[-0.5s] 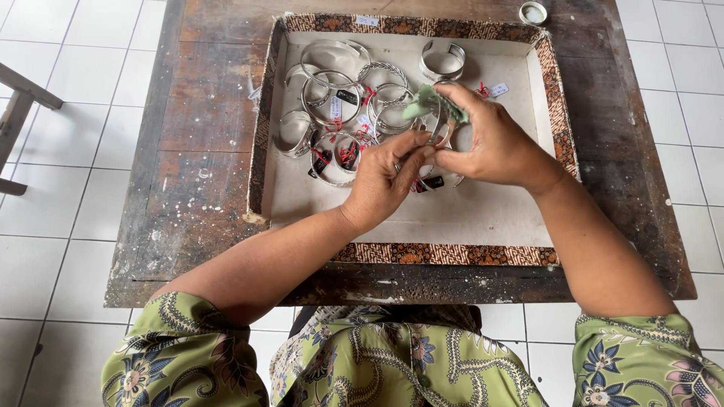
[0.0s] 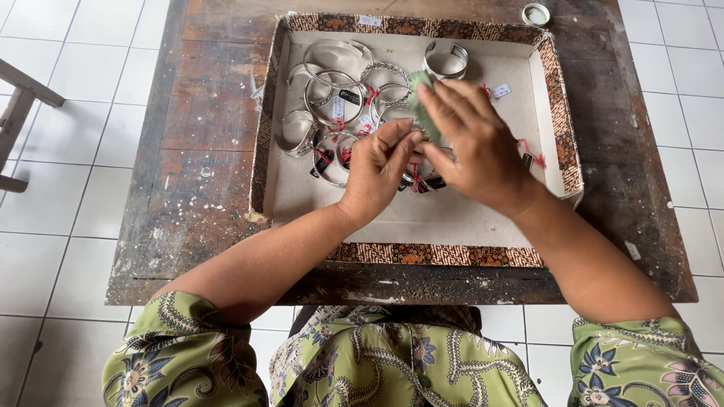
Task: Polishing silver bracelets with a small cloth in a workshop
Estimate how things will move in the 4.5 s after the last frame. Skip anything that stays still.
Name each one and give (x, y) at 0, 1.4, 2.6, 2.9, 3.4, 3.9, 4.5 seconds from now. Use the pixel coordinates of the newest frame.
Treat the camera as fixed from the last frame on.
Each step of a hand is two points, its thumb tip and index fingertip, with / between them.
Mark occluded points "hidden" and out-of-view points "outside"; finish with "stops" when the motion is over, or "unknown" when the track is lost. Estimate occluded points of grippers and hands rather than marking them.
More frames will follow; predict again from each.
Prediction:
silver cuff bracelet: (422, 131) (420, 126) (440, 130) (435, 123) (422, 132) (435, 122) (419, 127)
left hand: (418, 135)/(426, 131) (419, 138)/(427, 132) (435, 156)/(444, 150) (423, 145)/(433, 136) (421, 137)/(414, 151) (427, 146)/(437, 138) (420, 132)/(426, 122)
right hand: (426, 141)/(419, 89) (415, 148)/(426, 82) (437, 168)/(431, 91) (427, 146)/(426, 79) (428, 141)/(415, 85) (422, 152)/(427, 82) (427, 139)/(414, 80)

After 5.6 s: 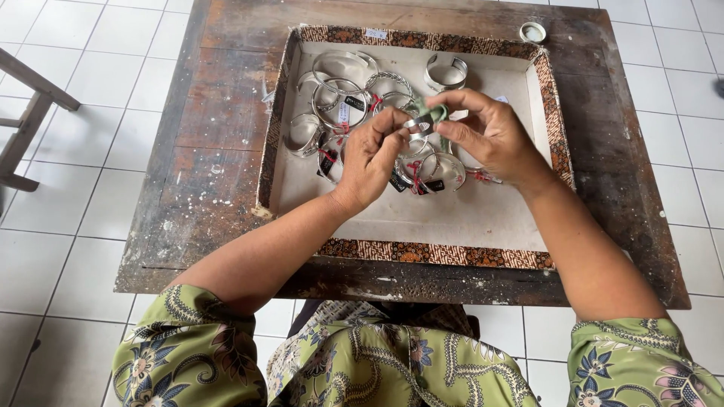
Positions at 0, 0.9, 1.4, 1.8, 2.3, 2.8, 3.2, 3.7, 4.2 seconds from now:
small green polishing cloth: (429, 112) (420, 142) (422, 144) (424, 133) (431, 132) (429, 136) (432, 131) (430, 141) (448, 133)
left hand: (405, 126)/(414, 130) (405, 118)/(403, 90) (411, 125)/(406, 97) (411, 106)/(418, 100) (422, 106)/(420, 94) (418, 121)/(406, 80) (416, 123)/(402, 87) (416, 123)/(409, 90) (441, 143)/(442, 102)
right hand: (435, 124)/(426, 99) (423, 136)/(422, 129) (421, 131)/(421, 133) (424, 125)/(422, 123) (430, 112)/(428, 125) (436, 123)/(429, 122) (436, 132)/(431, 134) (430, 126)/(430, 131) (445, 126)/(445, 127)

